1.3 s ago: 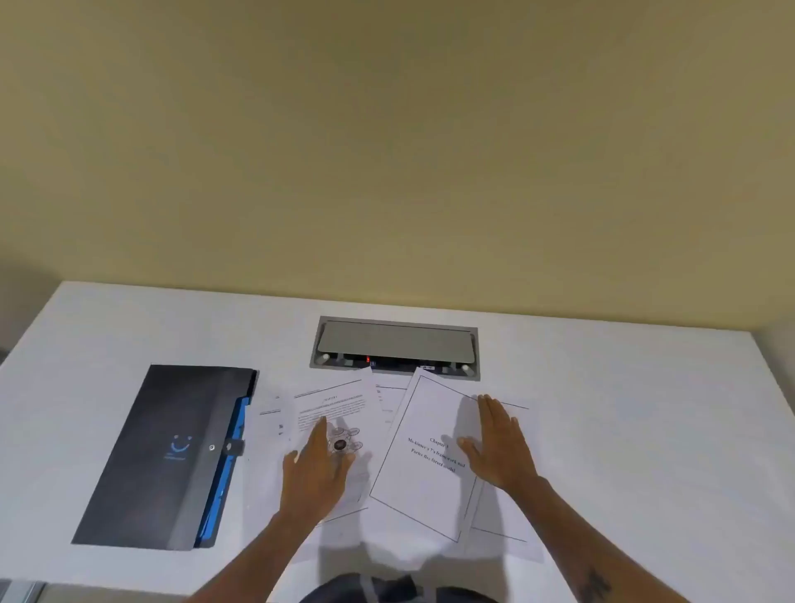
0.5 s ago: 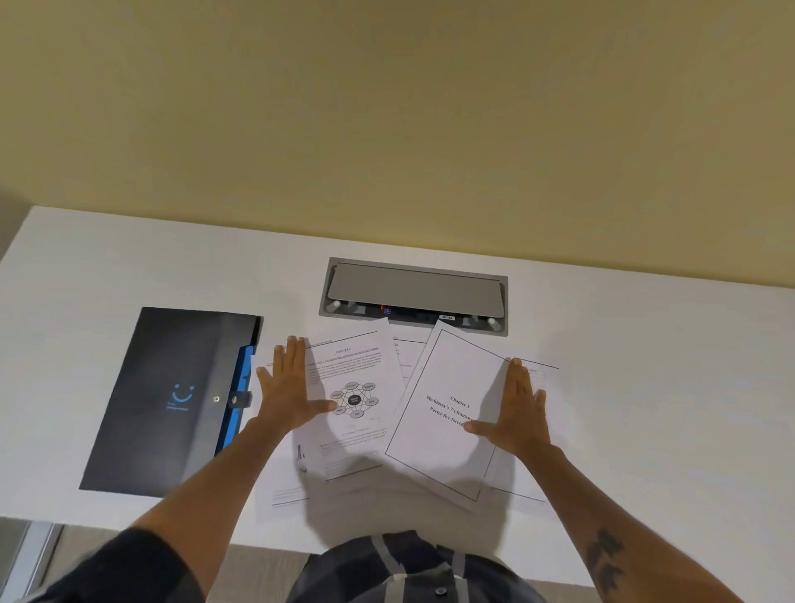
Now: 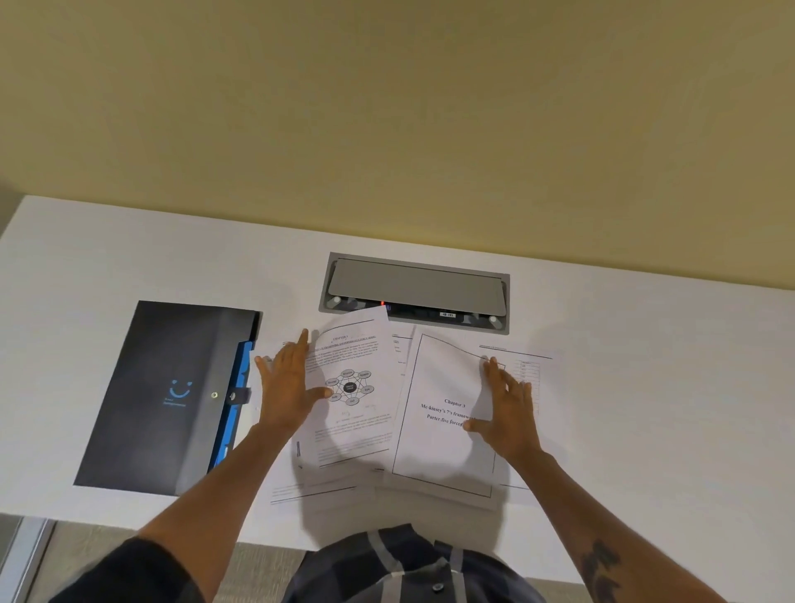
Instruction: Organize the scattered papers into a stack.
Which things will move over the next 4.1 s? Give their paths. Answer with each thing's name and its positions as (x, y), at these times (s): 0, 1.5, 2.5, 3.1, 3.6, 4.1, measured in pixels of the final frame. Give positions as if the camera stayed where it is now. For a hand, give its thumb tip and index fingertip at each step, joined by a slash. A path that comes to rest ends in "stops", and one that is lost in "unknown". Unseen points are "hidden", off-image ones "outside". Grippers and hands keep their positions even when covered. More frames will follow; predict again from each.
paper stack with chapter title page: (445, 414) (422, 416) (385, 431) (382, 445) (383, 446) (380, 440)
sheet with circular diagram: (350, 389) (352, 413) hidden hidden hidden hidden
sheet with printed table: (528, 420) (528, 420) (528, 420) (518, 432) (518, 440) (523, 439)
left hand: (337, 387)/(307, 335) (352, 419)/(321, 355) (346, 421)/(339, 414) (341, 434)/(330, 422) stops
right hand: (461, 423)/(493, 359) (463, 414)/(477, 390) (439, 403)/(445, 385) (526, 434)/(562, 363) (529, 444)/(565, 397) (553, 420)/(548, 420)

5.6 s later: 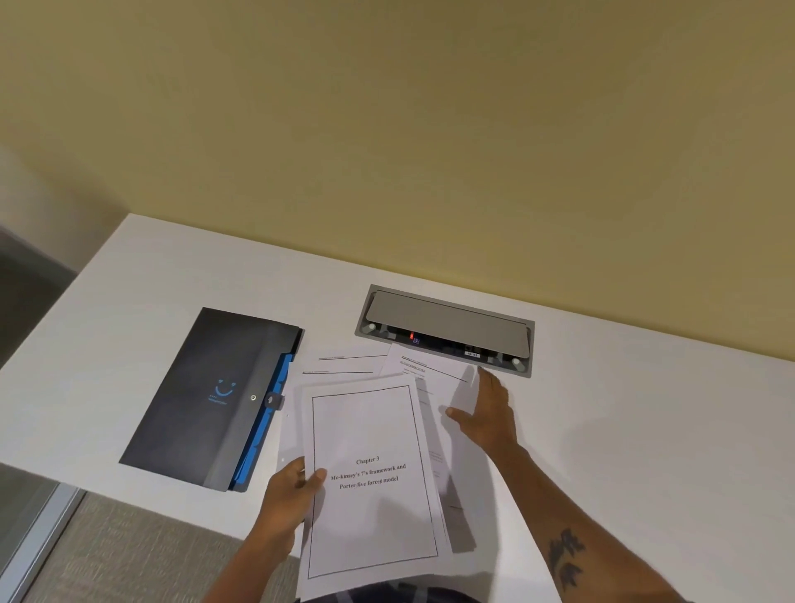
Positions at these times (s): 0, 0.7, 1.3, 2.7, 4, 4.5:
paper stack with chapter title page: (369, 477) (367, 472) (368, 462) (363, 512) (379, 487) (339, 499)
sheet with printed text: (445, 416) (446, 431) (472, 455) hidden hidden hidden
sheet with dark illustrations: (350, 358) (350, 358) hidden (441, 441) (457, 453) hidden
left hand: (324, 470)/(322, 466) (319, 466)/(317, 461) (322, 455)/(325, 453) (312, 522)/(316, 516) (327, 487)/(333, 486) (292, 515)/(291, 499)
right hand: (445, 408)/(481, 370) (461, 401)/(472, 389) (504, 397)/(501, 387) (453, 441)/(485, 375) (457, 460)/(444, 460) (392, 450)/(384, 459)

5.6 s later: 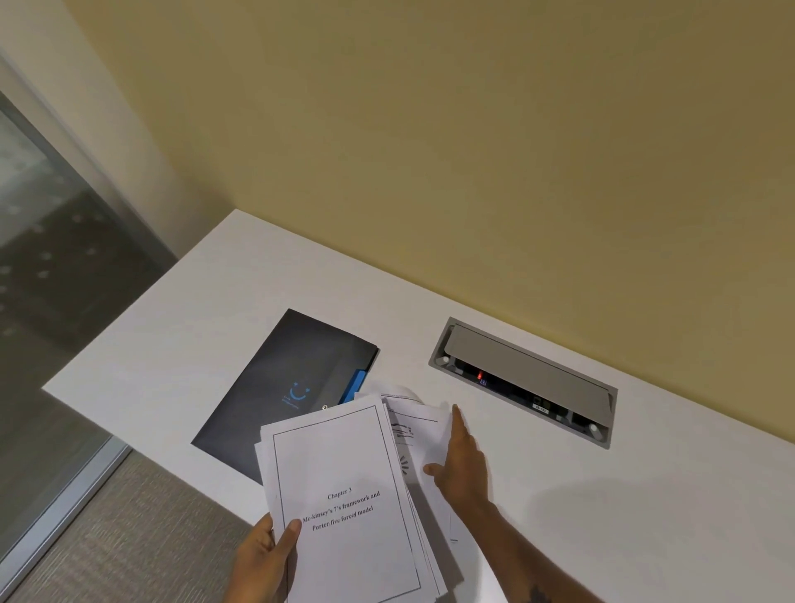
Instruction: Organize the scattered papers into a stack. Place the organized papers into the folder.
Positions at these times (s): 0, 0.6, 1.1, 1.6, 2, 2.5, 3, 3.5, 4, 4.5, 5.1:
black folder with blue dividers: (289, 388) (289, 388) (289, 388) (289, 388) (289, 388) (289, 388) (289, 388) (289, 388) (286, 394) (287, 396) (386, 454)
paper stack with chapter title page: (344, 510) (369, 500) (449, 505) (500, 525) (517, 493) (524, 511) (516, 509) (519, 537) (507, 550) (516, 545) (608, 533)
sheets with sunburst drawing: (420, 460) (469, 467) (559, 514) hidden hidden hidden hidden hidden hidden hidden hidden
left hand: (298, 526)/(297, 511) (322, 513)/(323, 496) (393, 500)/(386, 489) (447, 512)/(447, 498) (461, 483)/(456, 451) (468, 508)/(467, 470) (467, 504)/(455, 463) (353, 460)/(350, 442) (320, 454)/(305, 412) (310, 441)/(311, 402) (392, 467)/(399, 432)
right hand: (422, 468)/(457, 408) (483, 463)/(486, 453) (524, 504)/(515, 490) (576, 494)/(538, 491) (560, 506)/(566, 482) (556, 531)/(576, 508) (541, 531)/(551, 516) (545, 540)/(556, 526) (537, 559)/(542, 549) (548, 560)/(555, 548) (645, 549)/(664, 550)

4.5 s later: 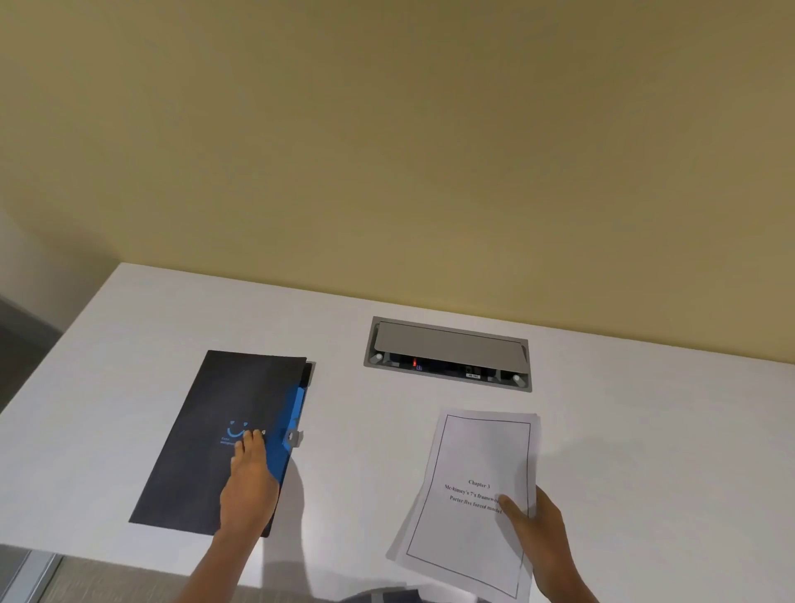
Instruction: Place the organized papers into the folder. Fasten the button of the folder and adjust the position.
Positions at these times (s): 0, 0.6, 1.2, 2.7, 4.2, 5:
black folder with blue dividers: (227, 439) (342, 460) (404, 450) (426, 462) (418, 466) (417, 466)
paper stack with chapter title page: (473, 497) (529, 454) (483, 469) (438, 512) hidden hidden
left hand: (261, 474)/(253, 436) (345, 468)/(344, 433) (428, 477)/(415, 446) (435, 481)/(425, 458) (455, 482)/(438, 440) (453, 483)/(436, 440)
right hand: (501, 499)/(504, 487) (558, 456)/(568, 451) (500, 453)/(507, 439) (436, 459)/(441, 444) (466, 453)/(463, 450) (463, 452)/(462, 449)

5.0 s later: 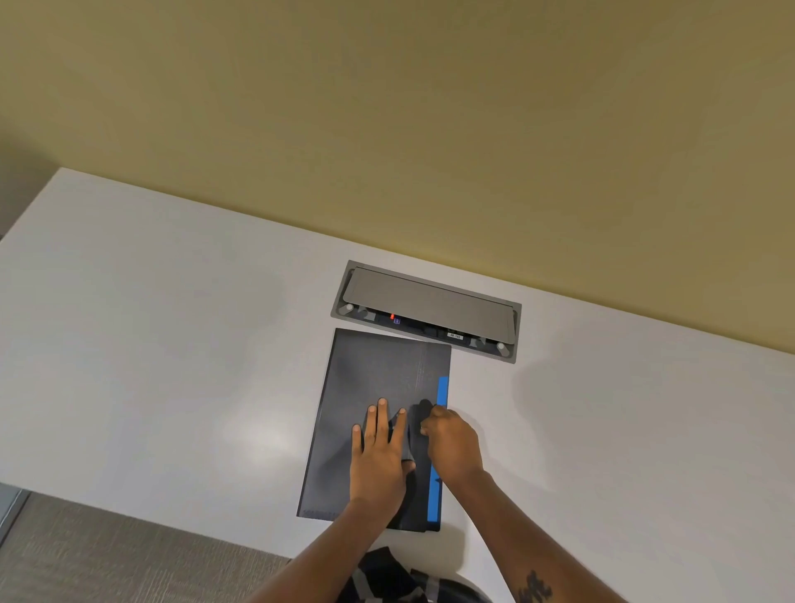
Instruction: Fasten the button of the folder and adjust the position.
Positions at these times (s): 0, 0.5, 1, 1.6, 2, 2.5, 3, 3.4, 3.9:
black folder with blue dividers: (378, 429) (378, 429) (379, 429) (380, 431) (325, 440) (242, 373) (257, 311) (266, 295) (268, 295)
left hand: (411, 454)/(400, 407) (412, 455)/(400, 408) (385, 432)/(370, 393) (314, 434)/(311, 423) (254, 441)/(252, 434) (168, 374)/(175, 373) (195, 301)/(195, 300) (206, 279)/(203, 279) (209, 295)/(195, 288)
right hand: (427, 422)/(428, 418) (426, 421)/(428, 411) (428, 420)/(432, 421) (452, 448)/(443, 449) (402, 457)/(389, 461) (312, 388)/(304, 390) (293, 337)/(306, 324) (295, 327)/(321, 309) (318, 352)/(339, 333)

